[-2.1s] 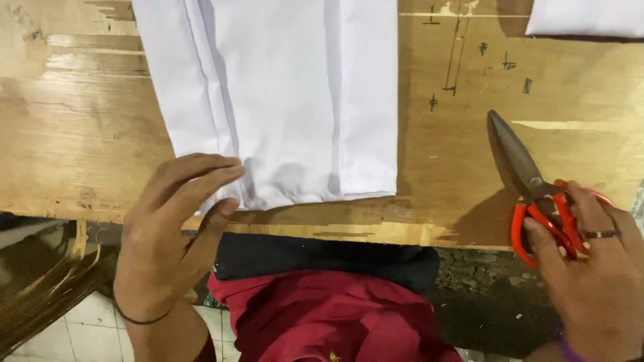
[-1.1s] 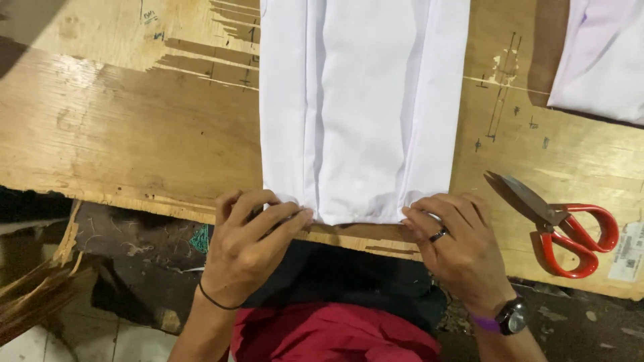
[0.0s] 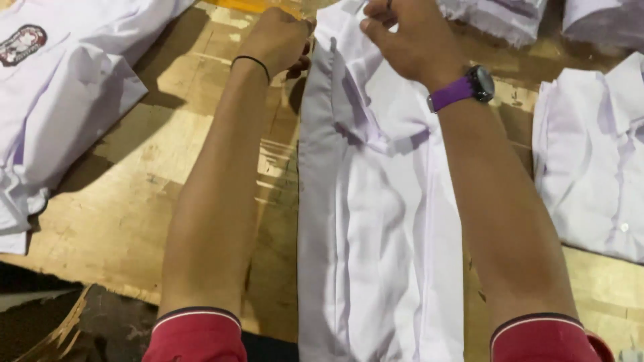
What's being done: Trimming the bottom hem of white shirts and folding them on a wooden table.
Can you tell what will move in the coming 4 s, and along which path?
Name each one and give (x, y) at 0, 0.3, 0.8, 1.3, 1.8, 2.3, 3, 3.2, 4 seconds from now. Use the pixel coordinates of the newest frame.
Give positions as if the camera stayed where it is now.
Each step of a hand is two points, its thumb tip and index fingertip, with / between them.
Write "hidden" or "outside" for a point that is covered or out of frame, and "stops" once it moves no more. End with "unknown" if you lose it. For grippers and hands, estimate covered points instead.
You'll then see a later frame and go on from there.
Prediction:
partly folded white shirt: (380, 201) (378, 175) (375, 167) (377, 161) (376, 160) (373, 157) stops
left hand: (312, 23)/(295, 44) outside/(315, 15) outside (395, 43)/(360, 46) (358, 3)/outside outside/(296, 5) outside outside outside
right hand: (366, 26)/(368, 25) (344, 24)/(354, 27) (352, 27)/(365, 39) (438, 14)/(428, 11) (435, 8)/outside (429, 5)/(437, 14) outside/(429, 1) outside/(431, 2) outside

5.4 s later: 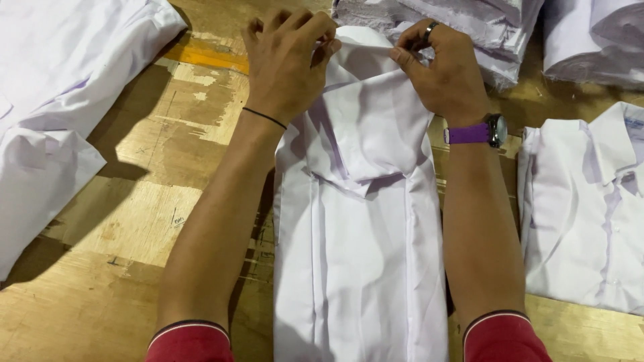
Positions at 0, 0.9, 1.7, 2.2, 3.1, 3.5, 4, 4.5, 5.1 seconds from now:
partly folded white shirt: (358, 213) (356, 211) (357, 202) (355, 203) (357, 202) (361, 200) (363, 199) (357, 205) (357, 205)
left hand: (334, 42)/(327, 43) (289, 39)/(279, 51) (295, 25)/(283, 21) unknown
right hand: (392, 49)/(399, 48) (419, 48)/(424, 58) (421, 34)/(437, 32) (430, 30)/(442, 22) (421, 42)/(423, 40) (430, 29)/(426, 43) (441, 23)/(437, 25) (522, 159)/(486, 137) outside

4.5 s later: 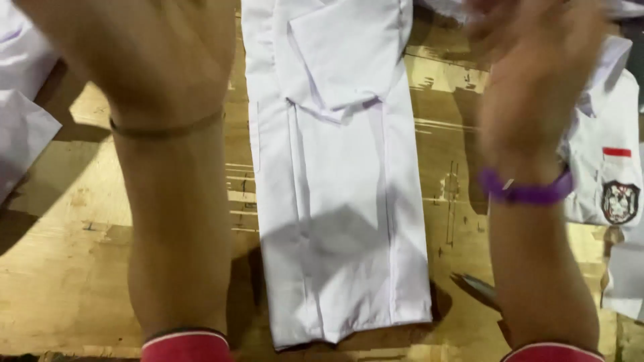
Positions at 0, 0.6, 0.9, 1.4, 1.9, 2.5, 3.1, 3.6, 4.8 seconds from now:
partly folded white shirt: (337, 156) (337, 156) (340, 170) (346, 230) (346, 230) (346, 230) (346, 230) (346, 230) (349, 249)
right hand: (487, 53)/(453, 44) outside (417, 348)/(416, 322) outside (379, 328)/(374, 308) (326, 355)/(338, 348) outside/(383, 334) (418, 355)/outside outside

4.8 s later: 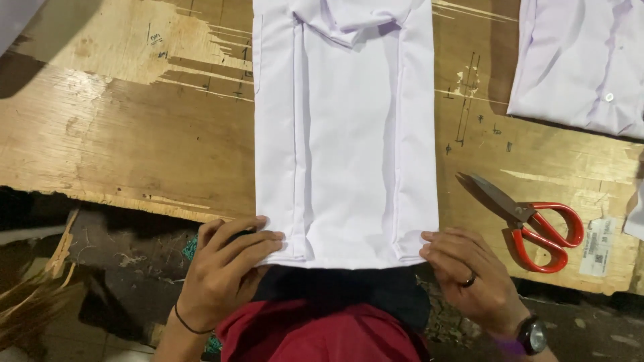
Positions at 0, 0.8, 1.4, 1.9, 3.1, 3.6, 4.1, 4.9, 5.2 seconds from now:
partly folded white shirt: (346, 111) (346, 89) (344, 88) (345, 89) (344, 122) (346, 123) (346, 128) (345, 128) (343, 134)
left hand: (274, 254)/(280, 246) (267, 178)/(252, 185) (268, 171)/(251, 173) (265, 175)/(261, 165) (291, 267)/(286, 258) (296, 245)/(302, 251) (274, 277)/(270, 242) (295, 283)/(255, 247) (266, 267)/(276, 254)
right hand: (430, 262)/(425, 252) (431, 176)/(425, 170) (450, 166)/(444, 159) (350, 182)/(358, 181) (366, 284)/(370, 264) (399, 259)/(386, 246) (427, 296)/(416, 286) (421, 277)/(440, 265) (425, 272)/(436, 255)

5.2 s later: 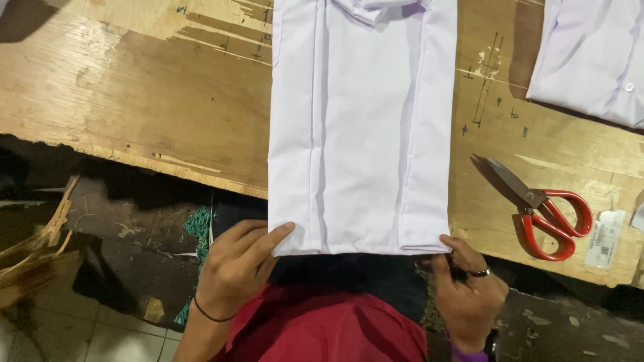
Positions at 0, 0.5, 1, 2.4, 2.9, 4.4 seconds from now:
partly folded white shirt: (363, 106) (364, 82) (364, 73) (365, 57) (365, 57) (367, 39)
left hand: (276, 237)/(289, 223) (281, 199)/(284, 198) (274, 161)/(265, 158) (336, 176)/(309, 124) (331, 207)/(320, 160) (322, 143)/(314, 136)
right hand: (435, 252)/(447, 236) (456, 206)/(453, 192) (447, 170)/(454, 158) (336, 206)/(336, 154) (392, 206)/(406, 158) (378, 144)/(375, 133)

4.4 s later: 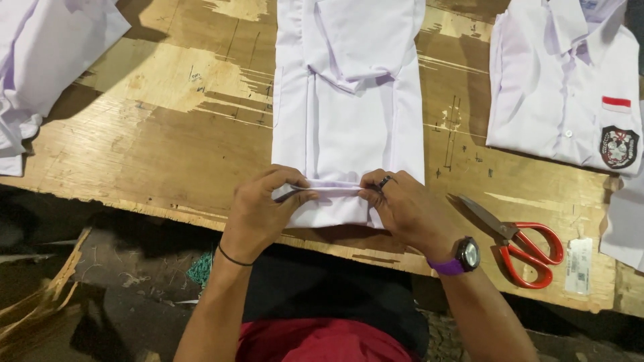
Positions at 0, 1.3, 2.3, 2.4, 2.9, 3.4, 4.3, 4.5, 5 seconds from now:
partly folded white shirt: (348, 111) (356, 132) (358, 147) (357, 149) (349, 151) (350, 150) (348, 143) (350, 143) (348, 131)
left hand: (315, 193)/(309, 187) (303, 259)/(310, 249) (277, 278)/(302, 270) (279, 277)/(299, 274) (269, 272)/(273, 264) (303, 293)/(291, 269) (290, 290)/(297, 270) (284, 279)/(288, 264) (280, 236)/(283, 227)
right hand: (363, 191)/(360, 182) (366, 246)/(365, 240) (361, 257)/(359, 258) (361, 258)/(358, 259) (360, 264)/(362, 275) (360, 284)/(348, 277) (401, 281)/(400, 265) (418, 280)/(422, 267) (425, 247)/(422, 226)

